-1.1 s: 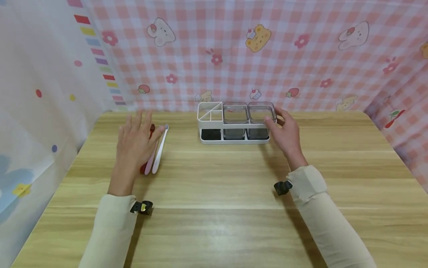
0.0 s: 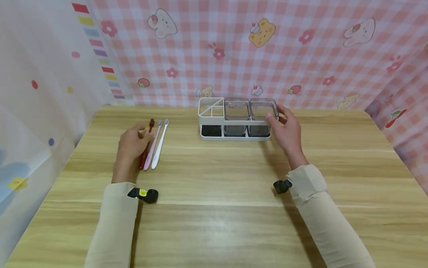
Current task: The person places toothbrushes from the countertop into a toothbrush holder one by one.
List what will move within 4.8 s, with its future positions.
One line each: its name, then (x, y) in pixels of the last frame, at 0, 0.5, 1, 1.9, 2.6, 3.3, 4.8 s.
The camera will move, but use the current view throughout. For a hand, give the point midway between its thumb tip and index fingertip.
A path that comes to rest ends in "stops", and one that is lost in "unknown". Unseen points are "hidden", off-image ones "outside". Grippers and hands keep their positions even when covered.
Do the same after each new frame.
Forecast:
red toothbrush: (146, 145) (147, 139) (144, 132) (145, 125) (153, 119) (172, 108) (214, 83)
left hand: (151, 131) (152, 137) (149, 128) (150, 119) (157, 111) (174, 102) (215, 83)

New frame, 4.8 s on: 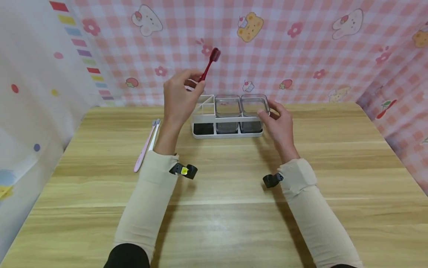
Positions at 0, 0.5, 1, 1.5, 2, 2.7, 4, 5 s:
red toothbrush: (200, 81) (216, 79) (224, 81) (226, 83) (225, 88) (218, 96) (213, 107) (211, 111)
left hand: (203, 80) (218, 79) (227, 79) (230, 81) (229, 85) (222, 93) (215, 104) (212, 109)

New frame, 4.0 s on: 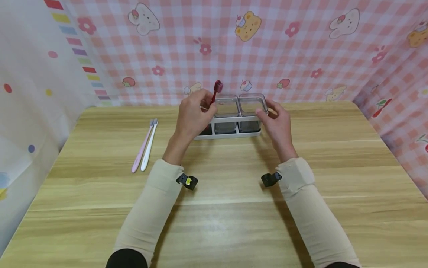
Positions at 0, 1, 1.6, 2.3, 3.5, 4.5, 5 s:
left hand: (213, 104) (210, 108) (211, 109) (196, 106) (158, 117) (147, 127) (149, 136)

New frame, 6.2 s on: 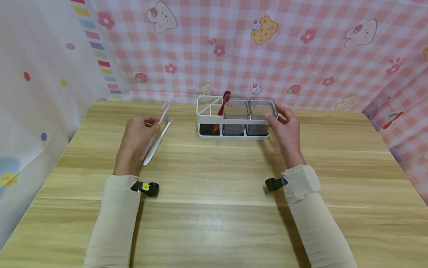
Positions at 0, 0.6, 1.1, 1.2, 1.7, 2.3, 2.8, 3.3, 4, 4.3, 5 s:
pink toothbrush: (154, 132) (160, 124) (167, 116) (168, 115) (174, 109) (185, 99) (198, 91) (212, 84) (226, 80) (229, 79) (231, 79)
left hand: (161, 123) (165, 115) (170, 109) (171, 108) (177, 101) (188, 94) (199, 88) (214, 80) (227, 77) stops

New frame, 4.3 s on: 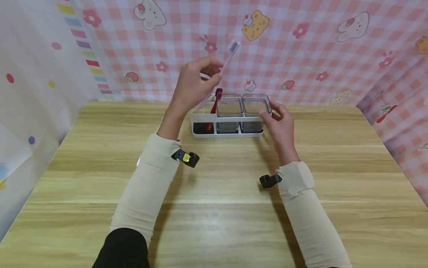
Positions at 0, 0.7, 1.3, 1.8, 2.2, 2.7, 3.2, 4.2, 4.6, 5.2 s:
pink toothbrush: (217, 75) (218, 76) (216, 83) (216, 92) (215, 94) (214, 97) (213, 100) stops
left hand: (221, 74) (221, 75) (219, 81) (217, 89) (218, 92) (217, 95) (216, 96) (215, 103) (215, 103) (207, 100)

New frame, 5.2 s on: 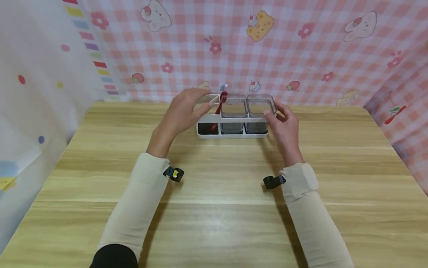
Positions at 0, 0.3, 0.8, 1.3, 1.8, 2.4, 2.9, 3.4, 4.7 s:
white toothbrush: (159, 142) (159, 142) (159, 142) (159, 142) (159, 142) (147, 141) (143, 138) (145, 136) (142, 108)
left hand: (212, 101) (206, 98) (184, 105) (171, 113) (162, 115) (162, 130) (159, 135) (161, 131) (169, 101)

